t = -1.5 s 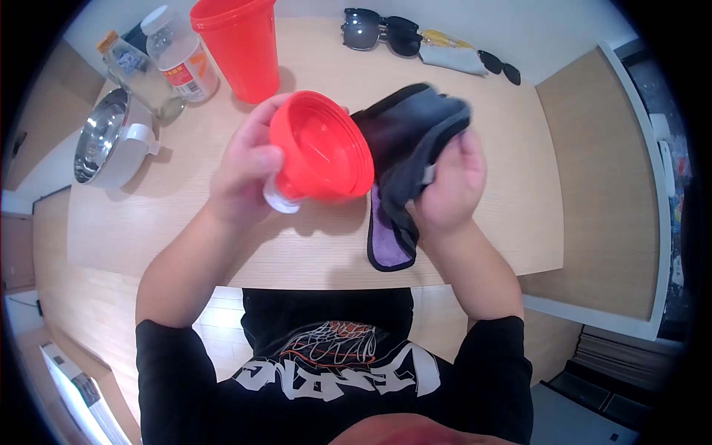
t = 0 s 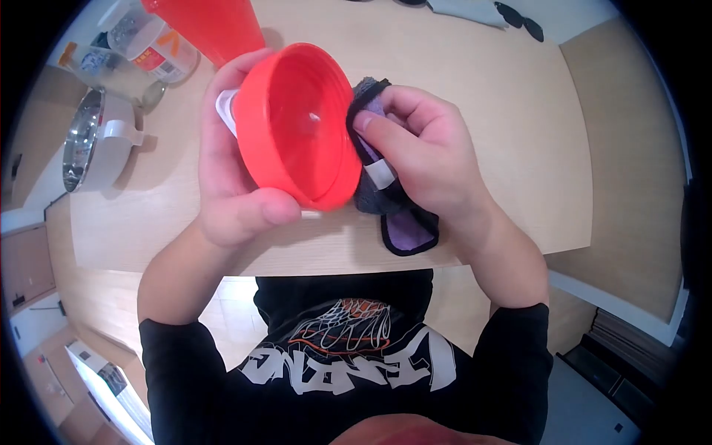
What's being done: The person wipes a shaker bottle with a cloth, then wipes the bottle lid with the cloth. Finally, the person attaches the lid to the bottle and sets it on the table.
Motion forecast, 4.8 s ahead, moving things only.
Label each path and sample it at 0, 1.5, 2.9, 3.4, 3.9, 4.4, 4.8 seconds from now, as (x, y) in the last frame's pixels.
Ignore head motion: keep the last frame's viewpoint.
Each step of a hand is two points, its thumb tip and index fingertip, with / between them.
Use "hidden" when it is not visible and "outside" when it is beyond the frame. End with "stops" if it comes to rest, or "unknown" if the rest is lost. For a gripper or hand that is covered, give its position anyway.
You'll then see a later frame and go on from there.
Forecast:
red shaker lid with white flip cap: (296, 127) (328, 186) (336, 143) (325, 145) (343, 149) (349, 151) (362, 164)
grey and purple cloth: (387, 187) (397, 217) (407, 226) (406, 226) (417, 224) (413, 229) (423, 235)
left hand: (275, 191)/(264, 54) (350, 275)/(319, 130) (389, 236)/(319, 50) (378, 245)/(313, 115) (367, 251)/(353, 63) (379, 244)/(395, 127) (381, 240)/(386, 94)
right hand: (360, 117)/(352, 127) (353, 149)/(363, 146) (359, 135)/(364, 137) (356, 146)/(367, 142) (391, 131)/(402, 127) (361, 147)/(365, 138) (387, 131)/(395, 118)

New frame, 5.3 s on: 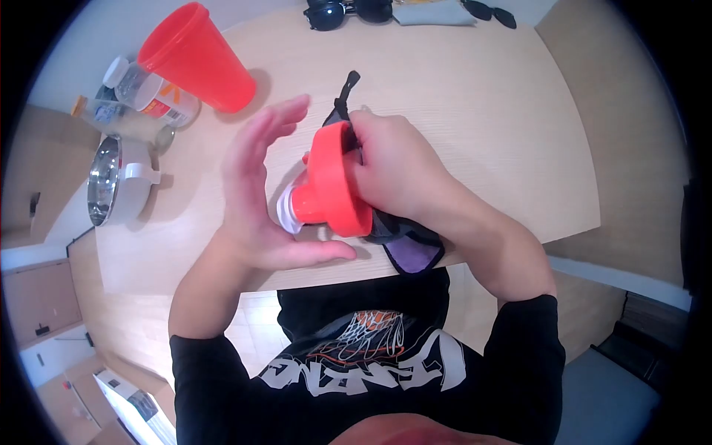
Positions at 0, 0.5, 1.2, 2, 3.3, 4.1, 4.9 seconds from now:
red shaker lid with white flip cap: (330, 182) (340, 185) (342, 201) (340, 189) (306, 161) (301, 188) (300, 184)
grey and purple cloth: (400, 234) (402, 237) (399, 235) (400, 231) (383, 224) (378, 216) (377, 215)
left hand: (356, 244)/(304, 119) (344, 211)/(360, 188) (350, 240)/(352, 168) (356, 233)/(342, 161) (326, 199)/(315, 154) (319, 262)/(284, 116) (328, 235)/(289, 138)
right hand: (343, 156)/(349, 148) (319, 181)/(317, 173) (346, 163)/(350, 149) (353, 150)/(354, 135) (318, 169)/(306, 171) (320, 138)/(312, 128) (321, 138)/(316, 142)

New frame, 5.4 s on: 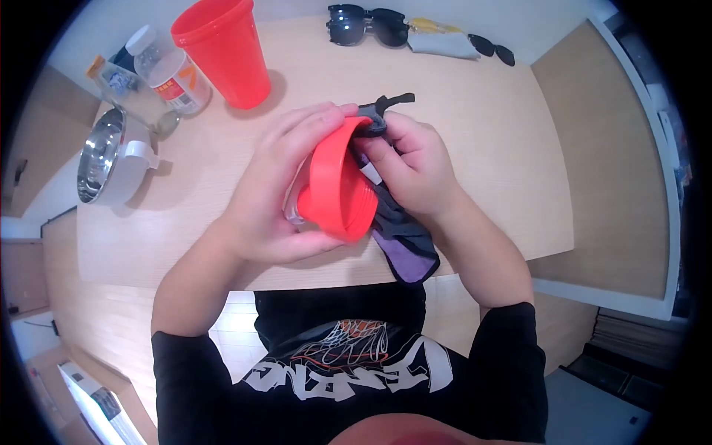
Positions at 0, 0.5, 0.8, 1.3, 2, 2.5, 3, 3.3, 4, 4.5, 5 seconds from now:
red shaker lid with white flip cap: (336, 181) (324, 190) (335, 187) (332, 170) (343, 166) (335, 175) (347, 161) (332, 160) (340, 170) (347, 150) (340, 177)
grey and purple cloth: (395, 222) (396, 224) (394, 225) (392, 217) (385, 241) (387, 215) (385, 210) (384, 210) (385, 206) (380, 206) (381, 211)
left hand: (352, 233)/(342, 119) (337, 267)/(308, 101) (352, 236)/(348, 170) (303, 149)/(309, 114) (345, 232)/(270, 118) (328, 184)/(334, 135) (313, 178)/(305, 95) (318, 173)/(332, 119) (317, 160)/(337, 141) (331, 217)/(332, 104) (356, 248)/(328, 126)
right hand: (362, 141)/(351, 138) (355, 155)/(344, 145) (351, 151)/(340, 149) (365, 141)/(374, 139) (352, 151)/(330, 148) (361, 141)/(360, 129) (377, 136)/(366, 126) (372, 133)/(370, 117) (376, 139)/(369, 123) (380, 124)/(377, 109) (361, 142)/(352, 119)

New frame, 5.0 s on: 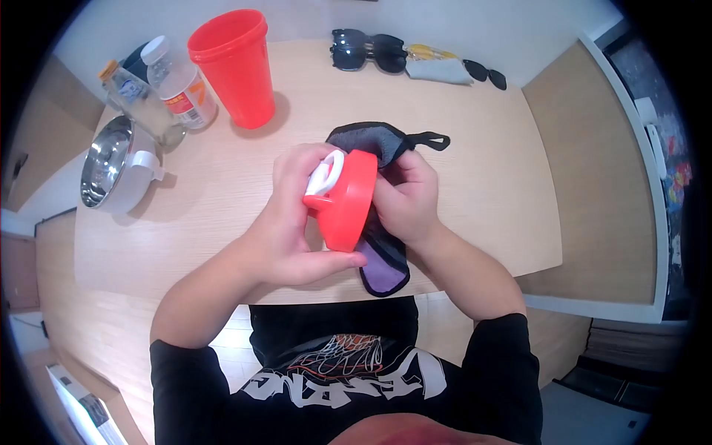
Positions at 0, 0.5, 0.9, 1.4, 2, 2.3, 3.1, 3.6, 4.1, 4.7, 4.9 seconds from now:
red shaker lid with white flip cap: (345, 199) (354, 181) (354, 188) (369, 219) (357, 196) (358, 203) (346, 158) (343, 161) (371, 187) (232, 16) (233, 25)
grey and purple cloth: (380, 231) (378, 234) (385, 227) (389, 280) (385, 228) (389, 242) (376, 216) (363, 221) (362, 263) (329, 256) (329, 257)
left hand: (359, 265)/(335, 152) (346, 251)/(316, 135) (352, 242)/(358, 165) (351, 289)/(350, 170) (348, 249)/(356, 159) (337, 272)/(351, 153) (348, 219)/(332, 134) (337, 216)/(325, 134) (352, 239)/(344, 154) (232, 39)/outside (234, 47)/(222, 0)
right hand: (363, 167)/(356, 146) (372, 159)/(362, 146) (378, 162)/(374, 141) (347, 204)/(341, 184) (381, 162)/(379, 139) (375, 168)/(369, 150) (373, 147)/(363, 141) (380, 152)/(370, 145) (339, 199)/(329, 169) (317, 226)/(308, 232) (315, 228)/(305, 233)

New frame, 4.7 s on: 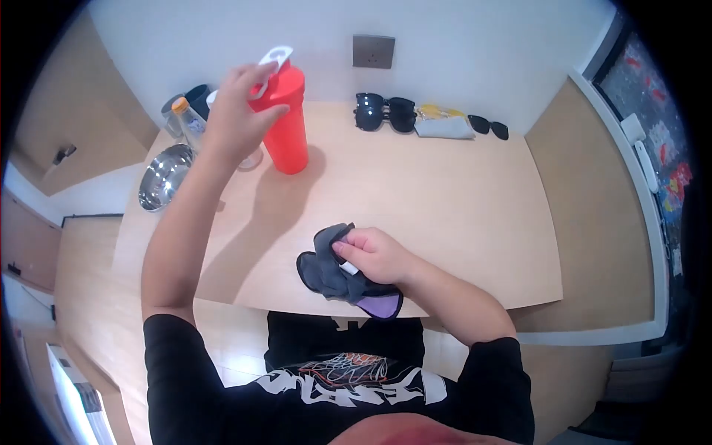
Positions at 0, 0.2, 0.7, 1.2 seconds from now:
left hand: (281, 106)/(274, 66) (281, 112)/(273, 74) (170, 93)/(145, 80) (173, 131)/(170, 121)

